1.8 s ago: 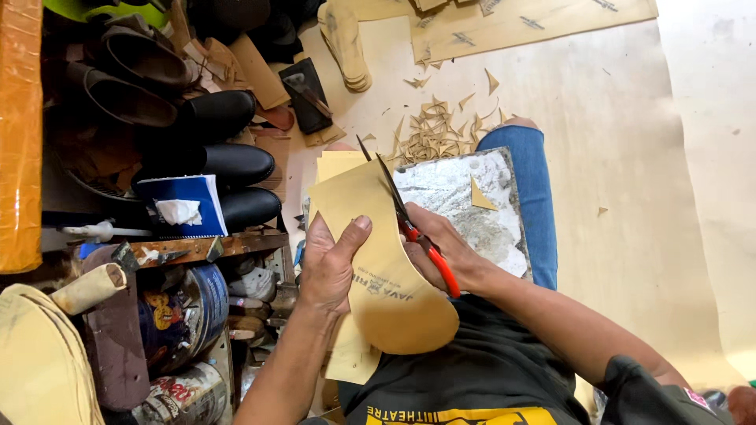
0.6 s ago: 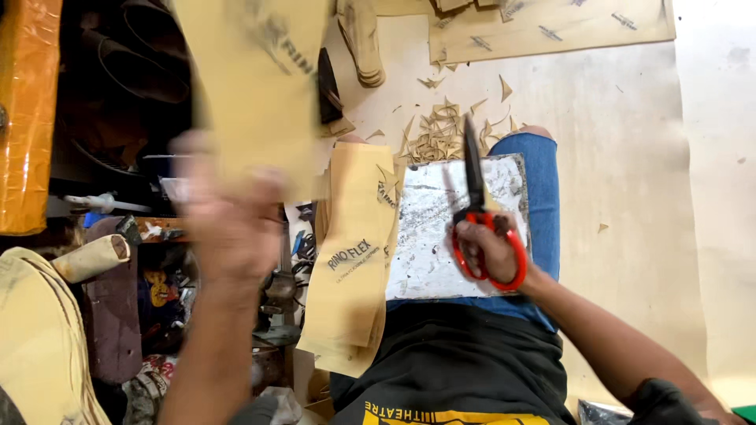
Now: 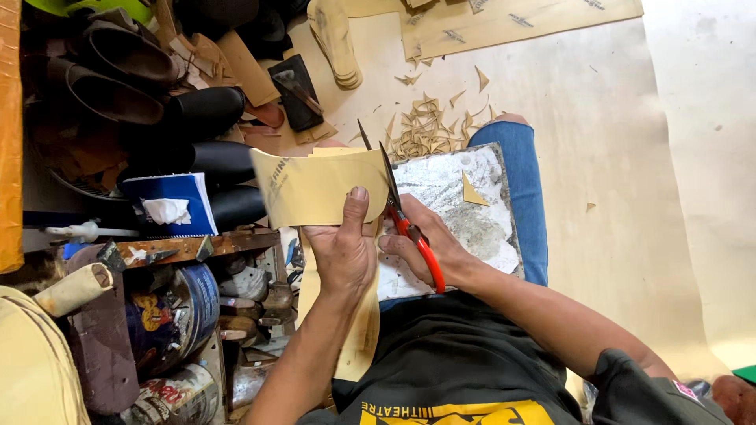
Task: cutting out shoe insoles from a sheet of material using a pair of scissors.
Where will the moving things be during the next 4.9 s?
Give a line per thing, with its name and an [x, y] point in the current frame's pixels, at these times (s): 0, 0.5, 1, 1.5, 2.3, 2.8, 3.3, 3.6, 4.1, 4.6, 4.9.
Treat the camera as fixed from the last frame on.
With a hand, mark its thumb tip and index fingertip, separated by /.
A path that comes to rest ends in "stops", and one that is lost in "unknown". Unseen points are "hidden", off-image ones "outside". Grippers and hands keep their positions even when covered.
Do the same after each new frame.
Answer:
red-handled scissors: [402, 221] [423, 227] [450, 216] [445, 148] [387, 160] [400, 262] [413, 270] [416, 270] [411, 262] [376, 213] [373, 212]
tan insole stamped Java Rino: [317, 189] [329, 184] [302, 192] [163, 343] [271, 254] [326, 238] [331, 244] [328, 243] [349, 252] [358, 255] [359, 251]
large triangular tan offcut: [471, 194] [471, 194] [471, 194] [495, 133] stops
left hand: [359, 188]/[321, 162] [368, 199]/[340, 156] [341, 238]/[326, 205] [49, 335]/[46, 328] [274, 257]/[255, 234] [326, 238]/[307, 197] [329, 245]/[310, 210] [328, 245]/[306, 208] [346, 244]/[325, 213] [354, 247]/[324, 204] [344, 241]/[326, 201]
right hand: [383, 241]/[385, 221] [420, 249]/[417, 252] [438, 238]/[437, 234] [445, 162]/[450, 161] [399, 183]/[391, 157] [377, 274]/[361, 258] [404, 282]/[413, 281] [401, 283]/[416, 286] [383, 271]/[385, 273] [391, 264]/[393, 273] [395, 264]/[400, 270]

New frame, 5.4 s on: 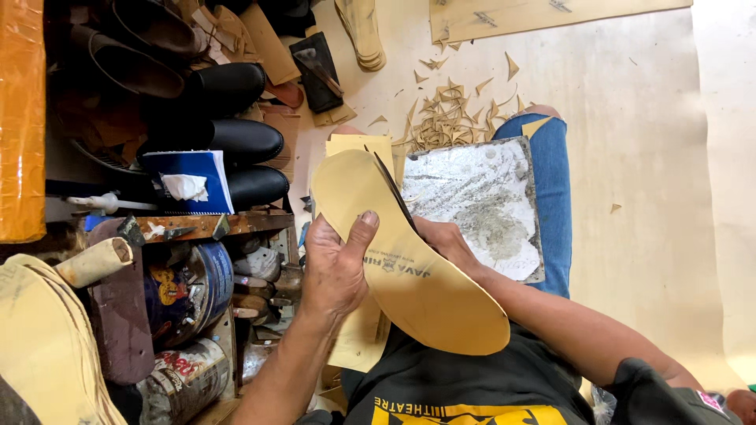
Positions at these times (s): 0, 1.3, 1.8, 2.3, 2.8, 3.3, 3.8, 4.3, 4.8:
red-handled scissors: [402, 203] [427, 230] [451, 247] [481, 209] [423, 223] [423, 215] [428, 219] [435, 228] [439, 234]
tan insole stamped Java Rino: [399, 260] [368, 255] [366, 274] [381, 242] [332, 174] [338, 183] stops
left hand: [372, 201]/[372, 199] [374, 222]/[380, 214] [383, 242]/[390, 235] [324, 226]/[365, 226] [371, 176]/[341, 148] [372, 191]/[348, 164] [370, 196]/[353, 161] [366, 220]/[357, 181] [370, 230]/[372, 197]
right hand: [403, 240]/[395, 241] [417, 253]/[420, 252] [442, 264]/[451, 272] [478, 227]/[494, 239] [410, 234]/[418, 249] [411, 232]/[418, 241] [419, 239]/[427, 245] [426, 250]/[429, 254] [428, 253]/[433, 252]

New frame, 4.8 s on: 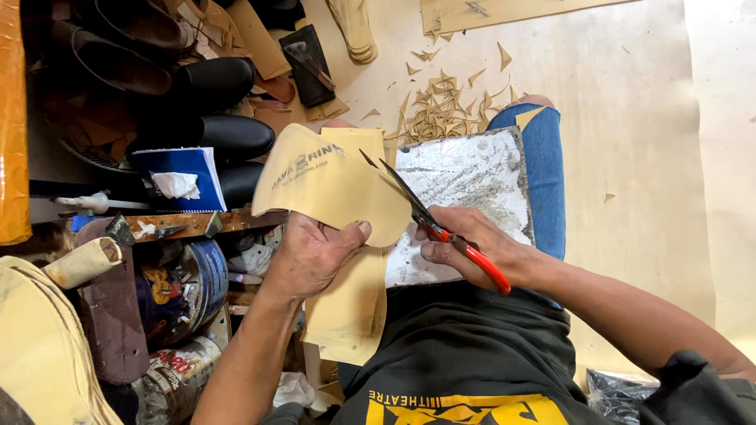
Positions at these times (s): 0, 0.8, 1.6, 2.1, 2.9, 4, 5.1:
red-handled scissors: [432, 226] [443, 239] [447, 245] [458, 253] [414, 227] [450, 153] [452, 207]
tan insole stamped Java Rino: [328, 181] [320, 175] [321, 177] [338, 180] [168, 246] outside outside
tan insole blank stamped Rino Flex: [352, 283] [352, 283] [352, 283] [352, 283] [352, 283] [352, 283] [257, 290]
left hand: [363, 223]/[364, 190] [351, 198]/[342, 161] [381, 228]/[361, 180] [386, 206]/[378, 169] [123, 232]/[198, 181] [59, 411]/outside [328, 223]/[329, 225]
right hand: [422, 245]/[426, 244] [439, 257]/[452, 263] [427, 249]/[448, 260] [418, 237]/[431, 253] [430, 253]/[427, 231] [448, 170]/[462, 161] [428, 224]/[437, 244]

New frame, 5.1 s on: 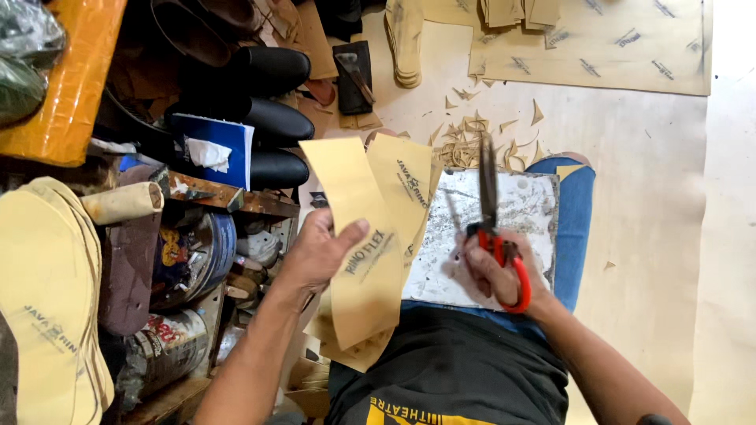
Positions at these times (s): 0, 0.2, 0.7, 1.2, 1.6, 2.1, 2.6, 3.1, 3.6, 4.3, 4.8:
red-handled scissors: [490, 230] [470, 235] [517, 147] [472, 234] [453, 265] [454, 242] [466, 241] [508, 239] [458, 233] [457, 234] [468, 236]
tan insole blank stamped Rino Flex: [360, 246] [357, 200] [388, 246] [383, 219] [375, 253] [402, 246] [418, 254] [411, 259] [380, 140] [379, 157] [393, 167]
left hand: [370, 218]/[367, 221] [341, 186]/[338, 155] [321, 216]/[395, 202] [363, 249]/[363, 202] [354, 201]/[363, 150] [392, 206]/[393, 151] [412, 211]/[419, 193] [419, 204]/[422, 204] [412, 170]/[387, 125] [409, 192]/[388, 148] [422, 213]/[414, 168]
right hand: [464, 241]/[467, 262] [398, 286]/[408, 236] [472, 160]/[472, 151] [455, 252]/[439, 250] [431, 284]/[428, 287] [433, 256]/[443, 249] [455, 263]/[461, 263] [489, 244]/[496, 260] [432, 261]/[430, 242] [447, 251]/[448, 258] [461, 249]/[464, 261]

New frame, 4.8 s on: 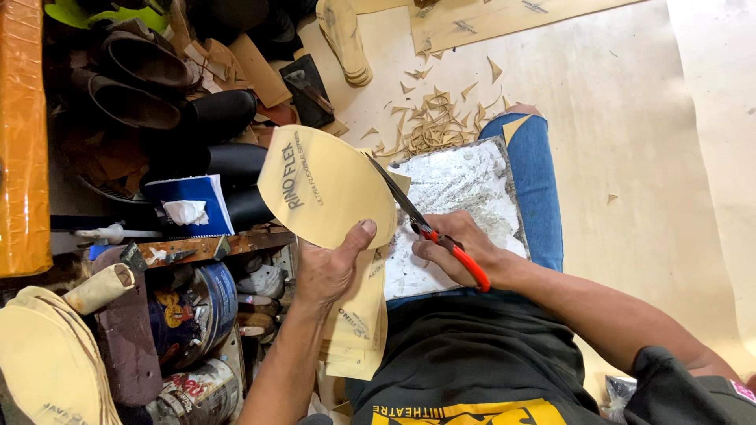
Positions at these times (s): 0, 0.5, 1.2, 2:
red-handled scissors: [424, 227] [445, 225] [402, 217] [456, 225]
tan insole blank stamped Rino Flex: [319, 189] [344, 206] [369, 252] [351, 253]
left hand: [367, 221]/[344, 181] [312, 194]/[317, 157] [359, 201]/[357, 185] [359, 216]/[370, 213]
right hand: [420, 241]/[429, 252] [406, 252]/[423, 258] [393, 234]/[392, 225] [446, 236]/[472, 247]

